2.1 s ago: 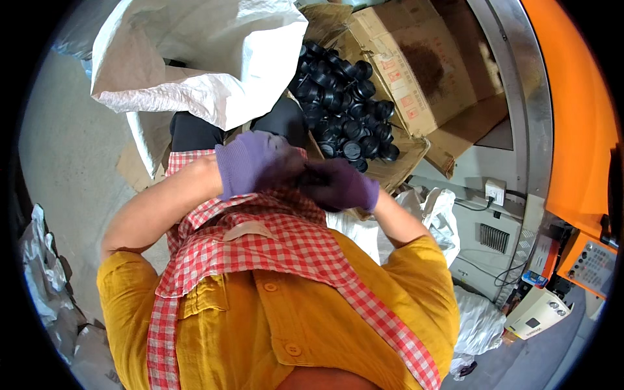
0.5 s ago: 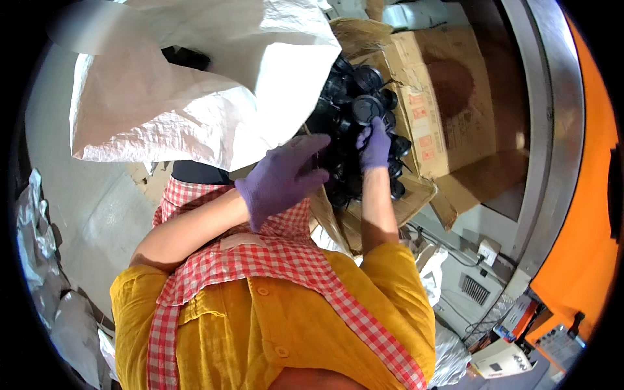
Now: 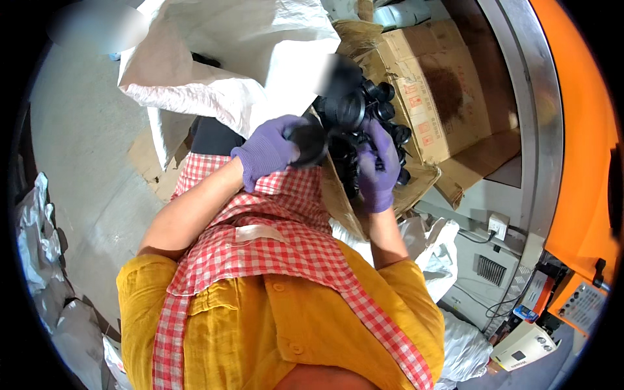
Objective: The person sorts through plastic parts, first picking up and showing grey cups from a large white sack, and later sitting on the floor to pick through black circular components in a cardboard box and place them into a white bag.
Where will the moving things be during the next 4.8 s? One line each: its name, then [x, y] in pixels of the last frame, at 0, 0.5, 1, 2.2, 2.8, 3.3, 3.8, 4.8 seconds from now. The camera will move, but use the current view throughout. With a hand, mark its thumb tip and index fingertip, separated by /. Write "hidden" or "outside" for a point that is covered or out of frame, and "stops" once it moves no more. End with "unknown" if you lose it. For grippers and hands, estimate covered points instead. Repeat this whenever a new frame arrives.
pair of black plastic lids: [308, 143] [300, 185] [290, 113] hidden hidden hidden hidden hidden
pair of black plastic lids: hidden hidden hidden hidden hidden [342, 134] [299, 145] [298, 220]
left hand: [291, 152]/[304, 128] [297, 180]/[304, 166] [277, 124]/[282, 79] [303, 125]/[313, 87] [301, 145]/[313, 118] [341, 143]/[348, 136] [296, 146]/[306, 138] [285, 216]/[307, 216]
right hand: [359, 148]/[371, 125] [322, 204]/[324, 192] [388, 173]/[374, 169] [336, 120]/[337, 115] [349, 122]/[357, 118] [340, 155]/[336, 149] [452, 218]/[461, 216] [308, 231]/[309, 232]

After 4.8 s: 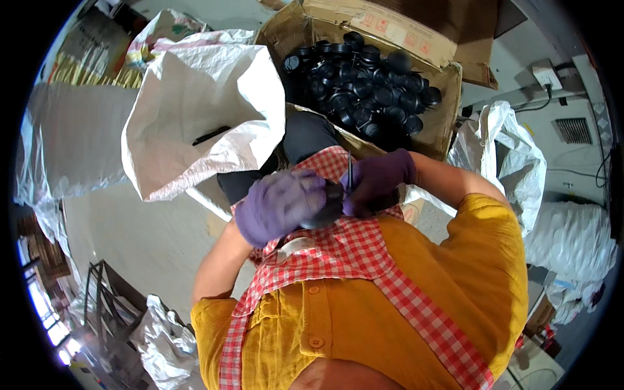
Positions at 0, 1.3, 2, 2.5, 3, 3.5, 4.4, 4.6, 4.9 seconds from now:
pair of black plastic lids: hidden [342, 105] [285, 130] [302, 180] [310, 149] [294, 137] hidden hidden hidden
pair of black plastic lids: hidden hidden hidden hidden hidden hidden [309, 135] [299, 157] [304, 166]
left hand: [307, 208]/[320, 196] [265, 143]/[251, 114] [285, 131]/[283, 114] [294, 194]/[303, 163] [303, 144]/[309, 121] [284, 146]/[291, 117] [301, 129]/[296, 109] [295, 147]/[297, 126] [301, 169]/[305, 151]
right hand: [347, 207]/[352, 206] [338, 124]/[339, 121] [341, 121]/[335, 106] [326, 195]/[321, 187] [311, 116]/[307, 121] [386, 101]/[386, 98] [359, 113]/[355, 93] [327, 156]/[309, 139] [331, 159]/[320, 146]

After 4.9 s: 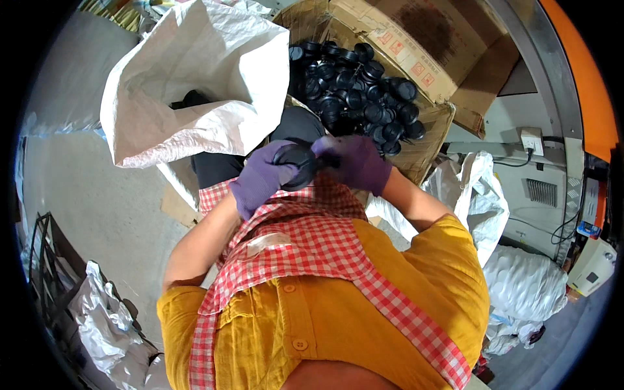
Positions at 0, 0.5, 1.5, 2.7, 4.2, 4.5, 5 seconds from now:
pair of black plastic lids: [295, 166] [228, 177] [256, 73] hidden hidden hidden hidden
left hand: [293, 169]/[300, 151] [240, 191]/[251, 164] [270, 117]/[243, 70] [286, 173]/[313, 141] [273, 124]/[259, 84] [299, 132]/[290, 100] [309, 119]/[309, 96]
right hand: [323, 165]/[316, 150] [352, 191]/[346, 196] [374, 144]/[376, 145] [322, 176]/[320, 168] [356, 125]/[357, 120] [360, 127]/[362, 122] [351, 135]/[352, 125]

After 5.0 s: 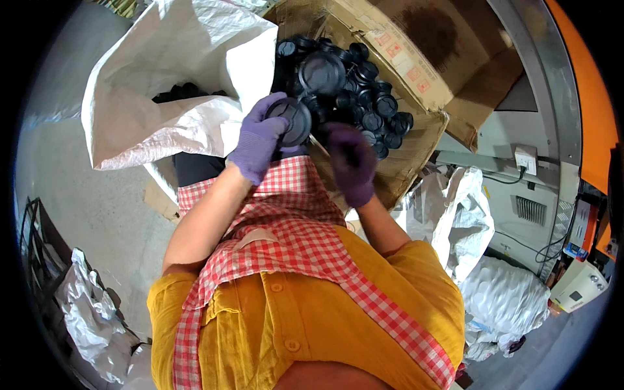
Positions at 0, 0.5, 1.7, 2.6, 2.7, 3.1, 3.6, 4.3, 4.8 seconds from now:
pair of black plastic lids: [290, 122] [274, 189] [288, 153] hidden hidden hidden hidden hidden hidden
pair of black plastic lids: hidden hidden hidden hidden [341, 113] [287, 126] [271, 176] [155, 206] [297, 199]
left hand: [288, 124]/[291, 98] [269, 187]/[284, 166] [282, 151]/[294, 128] [278, 138]/[276, 105] [303, 142]/[297, 110] [286, 129]/[288, 101] [267, 178]/[282, 151] [162, 237]/[139, 193] [297, 201]/[310, 182]
right hand: [332, 143]/[333, 133] [303, 187]/[292, 175] [302, 121]/[296, 111] [346, 113]/[349, 111] [344, 119]/[348, 115] [346, 131]/[347, 115] [307, 172]/[288, 145] [378, 190]/[371, 188] [348, 178]/[348, 174]

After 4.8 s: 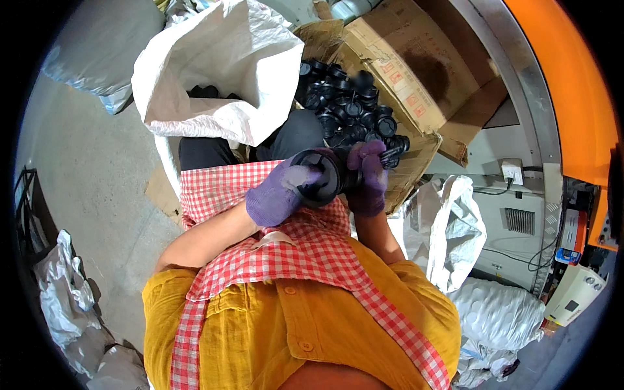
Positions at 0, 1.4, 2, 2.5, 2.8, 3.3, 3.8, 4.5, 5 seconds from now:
black plastic sprue scraps: hidden [373, 150] [496, 246] hidden hidden hidden hidden hidden hidden
pair of black plastic lids: hidden hidden hidden hidden hidden [346, 131] [288, 136] [276, 184] [323, 144]
left hand: [317, 177]/[329, 164] [245, 129]/[252, 100] [248, 133]/[256, 108] [249, 125]/[254, 105] [237, 122]/[240, 107] [244, 115]/[245, 99] [289, 135]/[295, 120] [261, 169]/[278, 156] [318, 137]/[323, 116]
right hand: [363, 161]/[362, 157] [360, 142]/[362, 141] [491, 219]/[493, 221] [454, 163]/[461, 156] [340, 146]/[349, 143] [339, 147]/[342, 143] [327, 156]/[338, 138] [332, 211]/[327, 214] [339, 105]/[338, 94]

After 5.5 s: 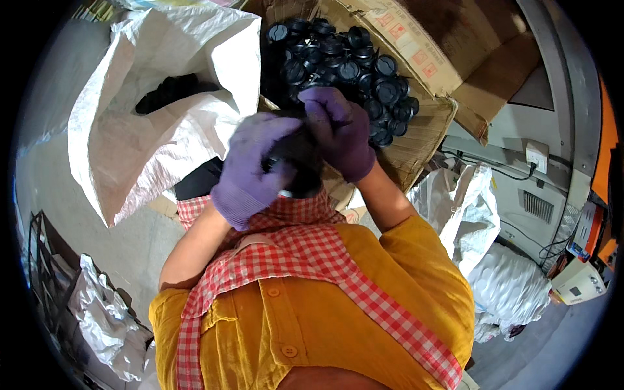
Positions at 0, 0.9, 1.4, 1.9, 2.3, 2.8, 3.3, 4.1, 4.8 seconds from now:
pair of black plastic lids: [295, 161] [198, 83] hidden hidden hidden hidden hidden hidden hidden
pair of black plastic lids: hidden hidden [332, 107] [258, 165] [289, 230] [283, 156] [175, 81] hidden hidden
pair of black plastic lids: hidden hidden hidden hidden hidden hidden [367, 80] [285, 114] [280, 189]
left hand: [285, 169]/[292, 130] [203, 122]/[183, 77] [278, 113]/[273, 86] [244, 159]/[271, 127] [257, 227]/[271, 212] [278, 163]/[289, 127] [222, 128]/[204, 86] [280, 123]/[277, 90] [261, 197]/[275, 160]
right hand: [307, 106]/[306, 95] [361, 88]/[367, 86] [355, 115]/[354, 107] [306, 164]/[294, 138] [320, 225]/[309, 217] [307, 122]/[304, 111] [360, 81]/[360, 83] [315, 150]/[308, 148] [299, 204]/[289, 180]

